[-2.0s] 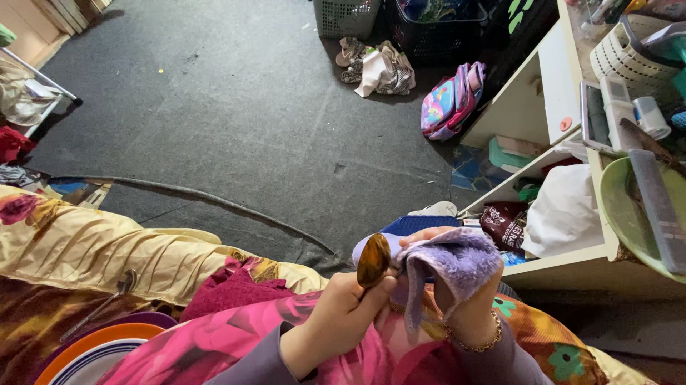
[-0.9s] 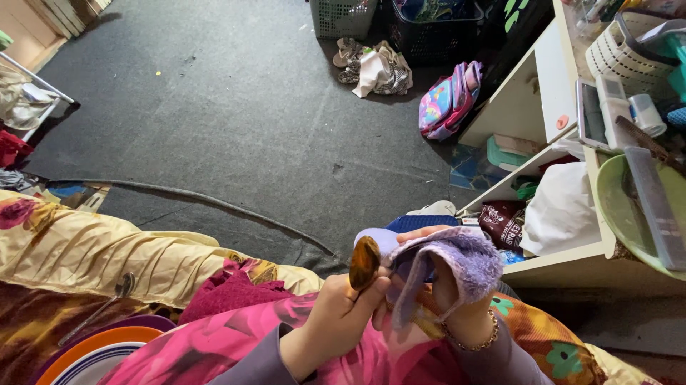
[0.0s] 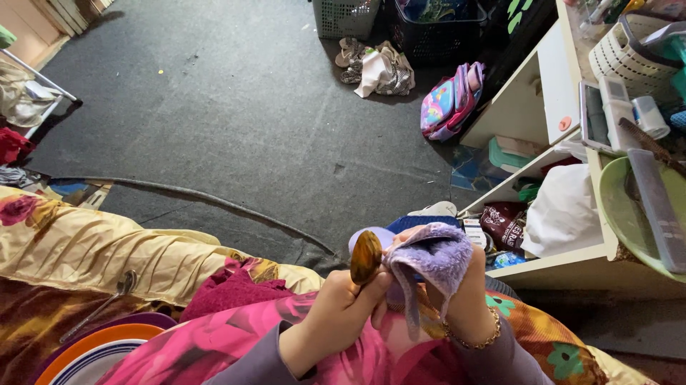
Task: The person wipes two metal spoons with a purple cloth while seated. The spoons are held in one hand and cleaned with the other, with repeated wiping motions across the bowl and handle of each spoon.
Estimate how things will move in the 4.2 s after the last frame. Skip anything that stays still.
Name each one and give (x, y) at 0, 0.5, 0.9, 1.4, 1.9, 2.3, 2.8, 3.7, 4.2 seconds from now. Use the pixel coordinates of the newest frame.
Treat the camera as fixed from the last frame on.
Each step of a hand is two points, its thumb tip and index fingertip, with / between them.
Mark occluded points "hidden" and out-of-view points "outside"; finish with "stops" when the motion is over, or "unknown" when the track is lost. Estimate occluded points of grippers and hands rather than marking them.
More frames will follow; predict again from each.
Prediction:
purple cloth: (424, 264) (448, 267) (446, 261) (434, 260) (424, 260) (422, 260) (421, 258) (441, 260) (428, 260)
left hand: (387, 276)/(374, 322) (391, 278)/(377, 321) (386, 276)/(403, 286) (381, 273)/(397, 287) (378, 271)/(372, 314) (378, 271)/(371, 314) (383, 271)/(371, 315) (387, 274)/(375, 322) (382, 269)/(373, 327)
right hand: (407, 258)/(408, 242) (397, 269)/(410, 243) (415, 241)/(410, 232) (412, 246)/(406, 234) (386, 268)/(398, 238) (388, 260)/(400, 240) (415, 246)/(405, 233) (401, 273)/(417, 236) (399, 261)/(405, 232)

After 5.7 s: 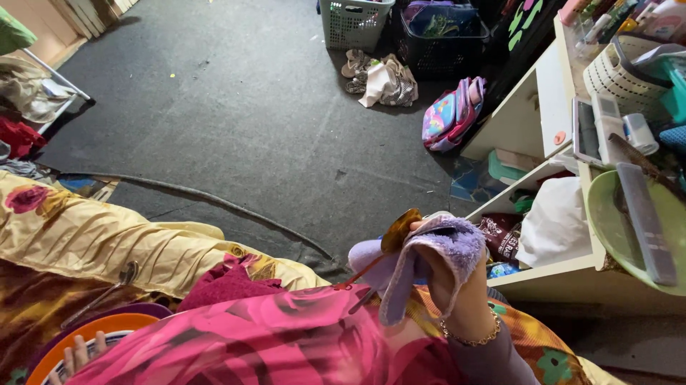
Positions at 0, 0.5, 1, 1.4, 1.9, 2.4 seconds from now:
gold spoon: (388, 245) (404, 236) (397, 245) (390, 246) (384, 244) (384, 244)
right hand: (415, 240)/(408, 239) (410, 269)/(423, 245) (417, 245)/(414, 248) (413, 246)/(407, 249) (406, 243)/(402, 250) (415, 242)/(405, 249)

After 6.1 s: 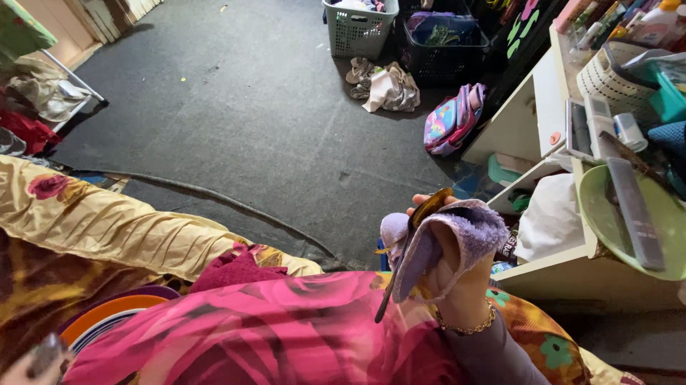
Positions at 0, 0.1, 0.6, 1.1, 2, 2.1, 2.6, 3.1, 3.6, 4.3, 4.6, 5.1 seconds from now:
purple cloth: (445, 238) (444, 240) (433, 230) (431, 227) (487, 231) (489, 231) (492, 233) (452, 236) (417, 221) (418, 216) (415, 213) (409, 211)
gold spoon: (420, 217) (419, 218) (409, 208) (408, 204) (462, 207) (464, 207) (468, 209) (426, 210) (387, 205) (391, 201) (386, 197) (378, 200)
small silver spoon: (45, 355) (56, 313) (105, 253) (164, 182) hidden hidden hidden (372, 219) (365, 210) (364, 220) (359, 214) (345, 211)
long silver spoon: (396, 273) (394, 274) (385, 261) (383, 257) (430, 257) (432, 258) (434, 261) (405, 268) (377, 257) (384, 251) (379, 252) (360, 198)
left hand: (73, 335)/(60, 337) (81, 312)/(70, 310) (186, 284)/(192, 276) (160, 188)/(166, 205) unknown
right hand: (461, 211)/(443, 202) (461, 213)/(448, 205) (447, 206)/(408, 193) (424, 203)/(411, 190) (479, 209)/(497, 189) (482, 211)/(498, 190) (490, 213)/(500, 194) (448, 215)/(449, 205) (398, 207)/(403, 190) (406, 198)/(405, 182) (399, 195)/(397, 180) (395, 197)/(393, 187)

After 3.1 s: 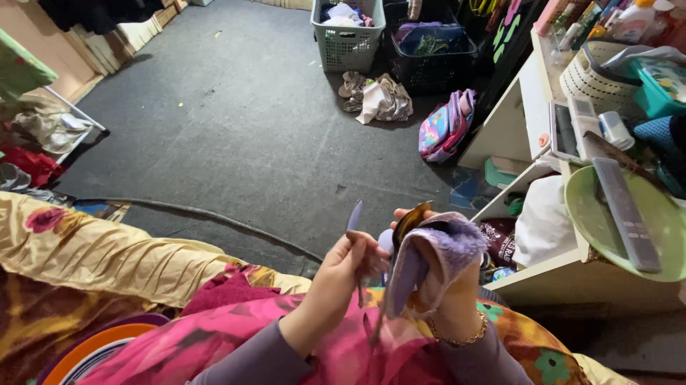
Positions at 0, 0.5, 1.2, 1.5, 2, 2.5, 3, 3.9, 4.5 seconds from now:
purple cloth: (433, 253) (401, 237) (403, 232) (399, 229) (392, 227) (398, 229) (394, 235) (403, 235) (395, 237)
gold spoon: (405, 228) (370, 223) (375, 218) (370, 214) (361, 217) (370, 228) (353, 225) (372, 235) (360, 240)
small silver spoon: (356, 237) (350, 228) (349, 238) (342, 233) (329, 230) (334, 241) (319, 243) (318, 222) (343, 258)
long silver spoon: (387, 289) (362, 276) (370, 269) (364, 271) (344, 216) (360, 228) (315, 219) (323, 246) (353, 225)
left hand: (362, 238)/(376, 248) (356, 234)/(369, 233) (363, 239)/(364, 260) (357, 232)/(358, 257) (343, 223)/(357, 246) (361, 241)/(357, 271) (350, 234)/(350, 245) (326, 219)/(351, 226) (353, 244)/(347, 274)
right hand: (427, 232)/(428, 221) (380, 224)/(386, 206) (389, 214)/(388, 198) (382, 211)/(380, 195) (377, 214)/(376, 203) (391, 215)/(383, 212) (376, 219)/(379, 216) (397, 219)/(389, 208) (378, 217)/(375, 209)

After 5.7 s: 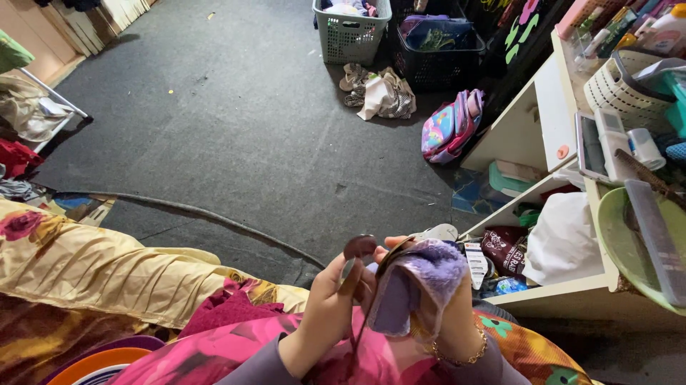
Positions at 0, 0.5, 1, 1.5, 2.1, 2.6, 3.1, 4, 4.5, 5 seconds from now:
purple cloth: (418, 281) (423, 276) (420, 275) (418, 276) (418, 275) (425, 273) (428, 269) (440, 272) (448, 275) (454, 279)
gold spoon: (384, 269) (384, 268) (386, 260) (380, 259) (381, 260) (379, 251) (383, 247) (361, 252) (352, 262) (355, 259)
small silver spoon: (348, 277) (359, 290) (363, 288) (364, 288) (363, 288) (356, 285) (354, 277) (338, 282) (334, 287) (330, 277)
long silver spoon: (361, 260) (370, 290) (367, 269) (366, 267) (365, 268) (360, 264) (357, 263) (343, 251) (344, 255) (343, 242)
left hand: (362, 261)/(381, 261) (378, 281)/(391, 283) (364, 297)/(386, 282) (359, 293)/(384, 278) (357, 295)/(376, 292) (359, 283)/(372, 288) (369, 267)/(372, 290) (355, 264)/(378, 287) (360, 271)/(348, 310) (350, 263)/(373, 291)
right hand: (395, 263)/(388, 247) (410, 260)/(405, 236) (381, 272)/(404, 242) (405, 260)/(407, 243) (409, 261)/(409, 246) (412, 255)/(418, 238) (417, 248)/(426, 235) (440, 241)/(433, 244) (455, 236)/(453, 236) (465, 239)/(439, 243)

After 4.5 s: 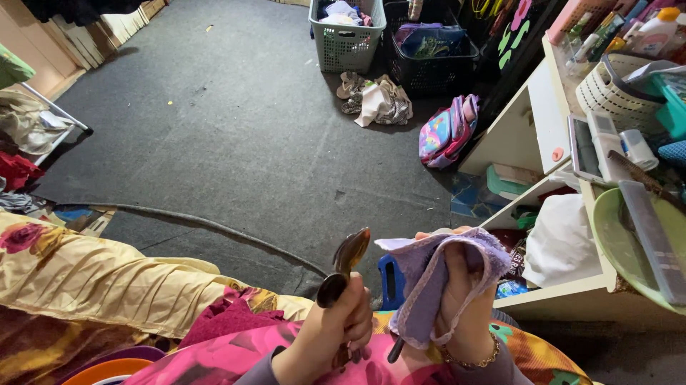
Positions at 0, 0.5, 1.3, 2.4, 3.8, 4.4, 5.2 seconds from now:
purple cloth: (445, 278) (450, 282) (455, 281) (428, 273) (432, 275) (438, 275) (444, 274)
gold spoon: (349, 267) (353, 264) (349, 273) (367, 298) (360, 293) stops
small silver spoon: (332, 292) (328, 283) (334, 297) (336, 315) (333, 304) stops
left hand: (357, 276)/(347, 316) (348, 268)/(371, 296) (365, 283)/(385, 293) (383, 311)/(398, 290) (379, 301)/(398, 283) stops
right hand: (450, 239)/(449, 239) (460, 241)/(435, 246) (472, 238)/(456, 240) (419, 254)/(418, 241) (425, 249)/(407, 252) (435, 248)/(419, 242) (442, 248)/(431, 236)

